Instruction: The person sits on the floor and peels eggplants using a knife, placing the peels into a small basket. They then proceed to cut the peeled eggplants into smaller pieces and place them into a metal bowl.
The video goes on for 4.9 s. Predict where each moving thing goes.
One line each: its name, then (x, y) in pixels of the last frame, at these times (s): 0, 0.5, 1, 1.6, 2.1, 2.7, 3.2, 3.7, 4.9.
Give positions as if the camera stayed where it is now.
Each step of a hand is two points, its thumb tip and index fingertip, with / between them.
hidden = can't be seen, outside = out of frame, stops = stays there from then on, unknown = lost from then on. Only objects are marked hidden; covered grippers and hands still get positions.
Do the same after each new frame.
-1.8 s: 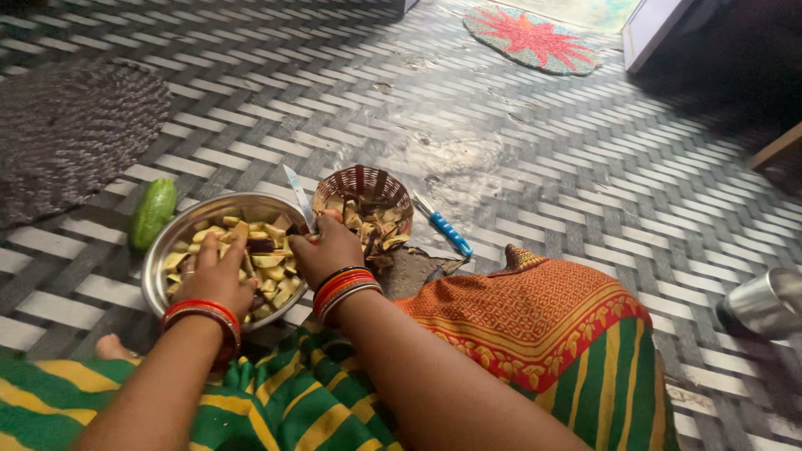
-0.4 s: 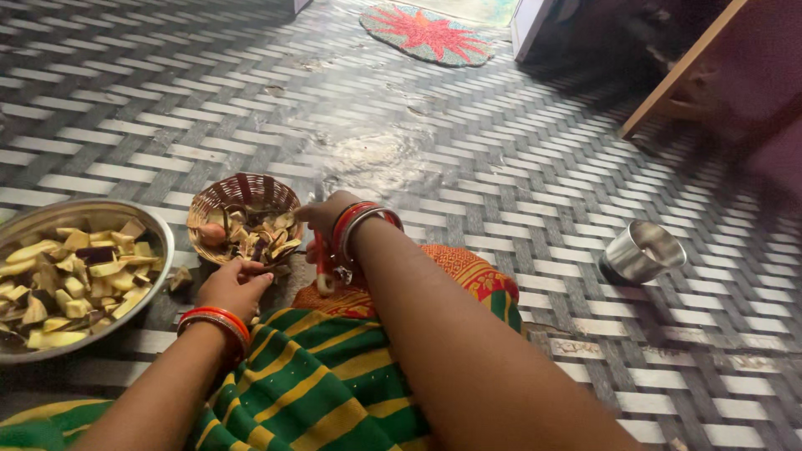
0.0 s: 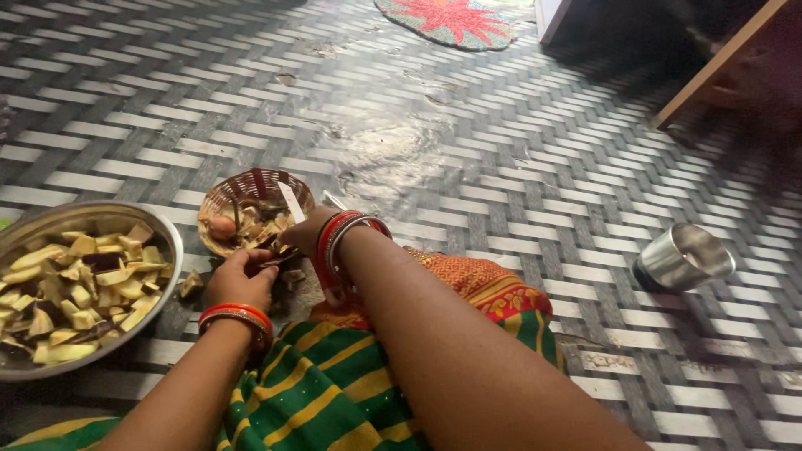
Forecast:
kitchen knife with red handle: (303, 225) (300, 233) (305, 243) (288, 243) (287, 246) (289, 231) (293, 222) (270, 216) (301, 194)
handful of eggplant scraps: hidden hidden hidden hidden (247, 316) (247, 299) (247, 284) (208, 277) (231, 236)
left hand: (276, 265)/(269, 255) (273, 270)/(257, 250) (312, 316)/(297, 273) (255, 333)/(250, 296) (259, 330)/(245, 290) (244, 326)/(240, 310) (241, 268)/(249, 267) (198, 282)/(194, 257) (213, 246)/(232, 233)
right hand: (284, 242)/(307, 241) (297, 267)/(289, 262) (300, 275)/(297, 274) (274, 272)/(295, 278) (276, 264)/(287, 278) (306, 300)/(283, 269) (283, 237)/(295, 260) (260, 237)/(266, 244) (278, 201)/(287, 209)

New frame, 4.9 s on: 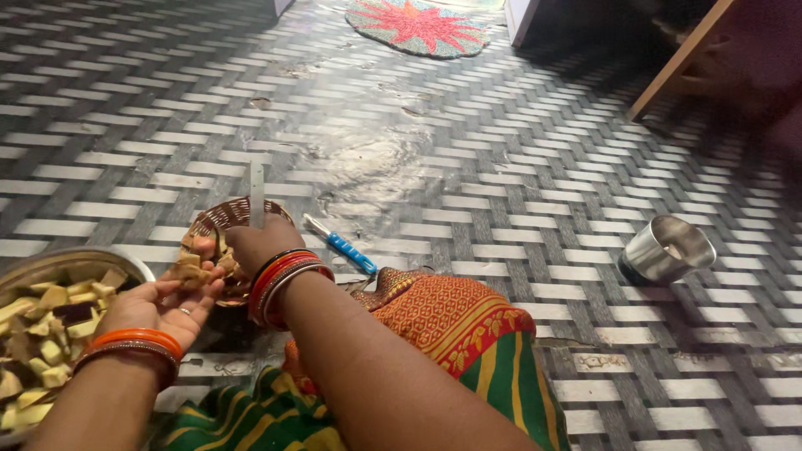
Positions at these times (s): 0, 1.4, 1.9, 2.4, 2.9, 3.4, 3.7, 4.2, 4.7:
kitchen knife with red handle: (257, 220) (268, 248) (368, 265) (354, 234) (255, 189) (212, 199) (236, 213) (218, 214) (247, 247)
small dark purple eggplant: hidden hidden hidden (303, 259) (212, 245) (161, 251) (184, 253) (179, 250) (151, 246)
left hand: (173, 281)/(193, 266) (268, 325)/(271, 314) (323, 322)/(319, 299) (299, 253)/(309, 250) (199, 238)/(208, 219) (147, 249)/(177, 248) (198, 257)/(202, 234) (171, 239)/(196, 246) (127, 238)/(148, 234)
right hand: (231, 231)/(244, 237) (277, 264)/(279, 268) (387, 283)/(381, 279) (336, 260)/(329, 264) (209, 209)/(220, 227) (149, 213)/(178, 230) (187, 223)/(204, 229) (181, 219)/(213, 248) (200, 251)/(251, 254)

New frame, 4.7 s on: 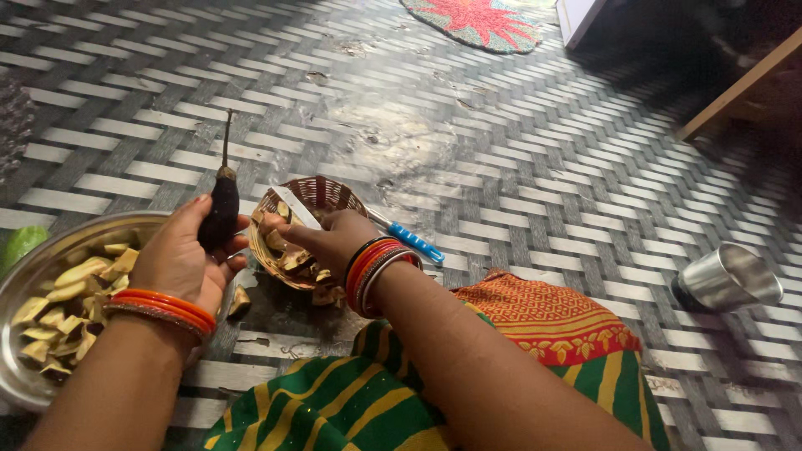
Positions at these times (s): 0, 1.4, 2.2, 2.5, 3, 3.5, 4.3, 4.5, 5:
kitchen knife with red handle: (313, 225) (280, 199) (280, 215) (282, 215) (277, 207) (270, 205) (260, 203) (255, 211) (259, 224)
small dark purple eggplant: (221, 213) (253, 227) (249, 228) (250, 229) (261, 231) (241, 229) (197, 235) stops
left hand: (200, 202)/(218, 200) (271, 226)/(272, 207) (259, 230)/(270, 212) (256, 232)/(270, 212) (252, 226)/(272, 212) (226, 220)/(247, 204) (164, 223)/(201, 212) (168, 230)/(203, 214) (175, 231)/(185, 220)
right hand: (273, 224)/(311, 232) (292, 230)/(262, 200) (280, 206)/(309, 248) (278, 206)/(310, 251) (283, 197)/(317, 242) (300, 204)/(303, 250) (246, 209)/(261, 244) (240, 223)/(257, 250) (232, 243)/(257, 251)

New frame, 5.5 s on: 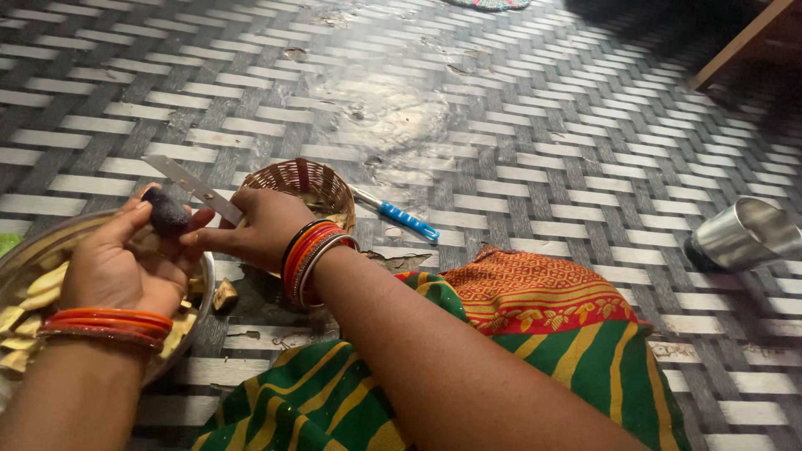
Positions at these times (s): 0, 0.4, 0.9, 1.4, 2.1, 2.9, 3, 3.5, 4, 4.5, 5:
kitchen knife with red handle: (231, 213) (221, 211) (224, 194) (218, 189) (218, 194) (215, 191) (215, 191) (189, 169) (190, 164) (189, 191) (190, 190)
small dark purple eggplant: (167, 213) (183, 212) (188, 202) (193, 192) (191, 199) (191, 207) (189, 206) (191, 194) (208, 182) (214, 205) (212, 208)
left hand: (139, 206)/(154, 190) (156, 201)/(164, 198) (165, 187)/(179, 191) (162, 191)/(175, 194) (161, 192)/(182, 211) (167, 187)/(189, 208) (159, 187)/(187, 204) (146, 183)/(183, 194) (158, 178)/(188, 172) (199, 190)/(235, 199) (192, 193)/(219, 195)
right hand: (185, 249)/(231, 233) (187, 245)/(232, 228) (190, 223)/(236, 208) (177, 207)/(239, 228) (172, 219)/(235, 229) (168, 216)/(238, 231) (160, 211)/(232, 236) (168, 194)/(224, 233) (188, 187)/(226, 250) (202, 223)/(227, 266) (192, 212)/(193, 237)

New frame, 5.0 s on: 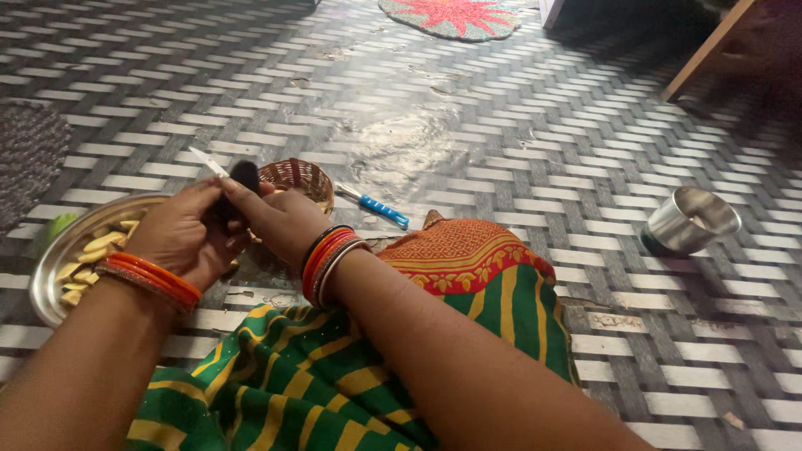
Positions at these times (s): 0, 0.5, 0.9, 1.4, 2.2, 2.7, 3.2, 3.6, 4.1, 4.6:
kitchen knife with red handle: (223, 174) (206, 180) (221, 196) (251, 183) (238, 187) (232, 182) (222, 184) (228, 157) (242, 163) (218, 187)
small dark purple eggplant: (237, 190) (220, 195) (215, 204) (205, 214) (192, 230) (175, 222) (190, 216) (185, 195) (180, 192) (188, 197)
round eggplant end piece: hidden hidden hidden (219, 191) (211, 205) (189, 198) (201, 193) (209, 169) hidden hidden
left hand: (224, 179)/(243, 181) (206, 186)/(221, 189) (200, 189)/(228, 178) (195, 195)/(220, 183) (184, 205)/(203, 211) (164, 203)/(189, 190) (183, 196)/(202, 186) (178, 178)/(207, 161) (161, 183)/(181, 171) (167, 193)/(184, 175)
right hand: (225, 185)/(223, 213) (215, 177)/(230, 228) (220, 172)/(259, 219) (239, 155)/(267, 207) (224, 219)/(213, 194) (217, 210)/(209, 190) (202, 202)/(205, 182) (215, 174)/(199, 155) (225, 174)/(224, 170) (212, 200)/(217, 191)

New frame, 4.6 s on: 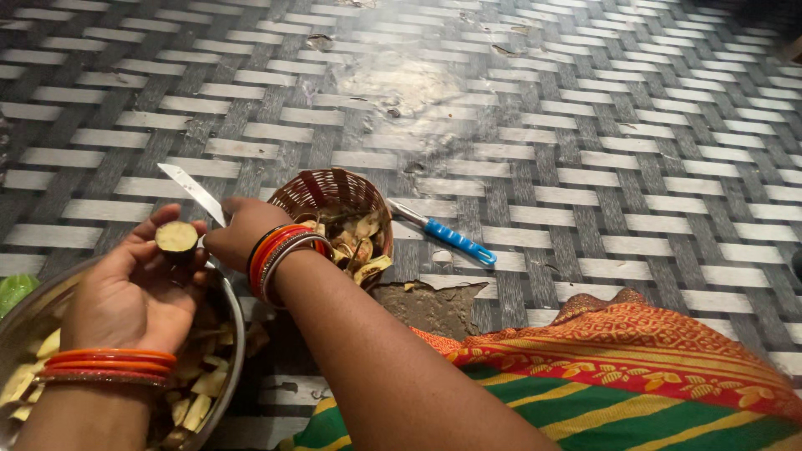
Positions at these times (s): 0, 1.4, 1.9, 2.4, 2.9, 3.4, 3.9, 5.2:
kitchen knife with red handle: (219, 218) (219, 248) (280, 292) (248, 266) (226, 272) (205, 296) (233, 256) (219, 222)
small dark purple eggplant: (178, 243) (189, 265) (242, 306) (262, 289) (263, 256) (232, 266) (233, 272) (147, 298)
left hand: (148, 242)/(170, 214) (158, 267)/(170, 246) (223, 315)/(238, 283) (248, 287)/(255, 273) (248, 255)/(237, 237) (96, 257)/(242, 245) (136, 250)/(239, 234) (119, 261)/(159, 228)
right hand: (212, 240)/(219, 220) (172, 311)/(238, 264) (238, 368)/(296, 301) (236, 337)/(297, 296) (246, 318)/(279, 316) (218, 321)/(274, 337) (244, 235)/(258, 303) (182, 244)/(203, 261)

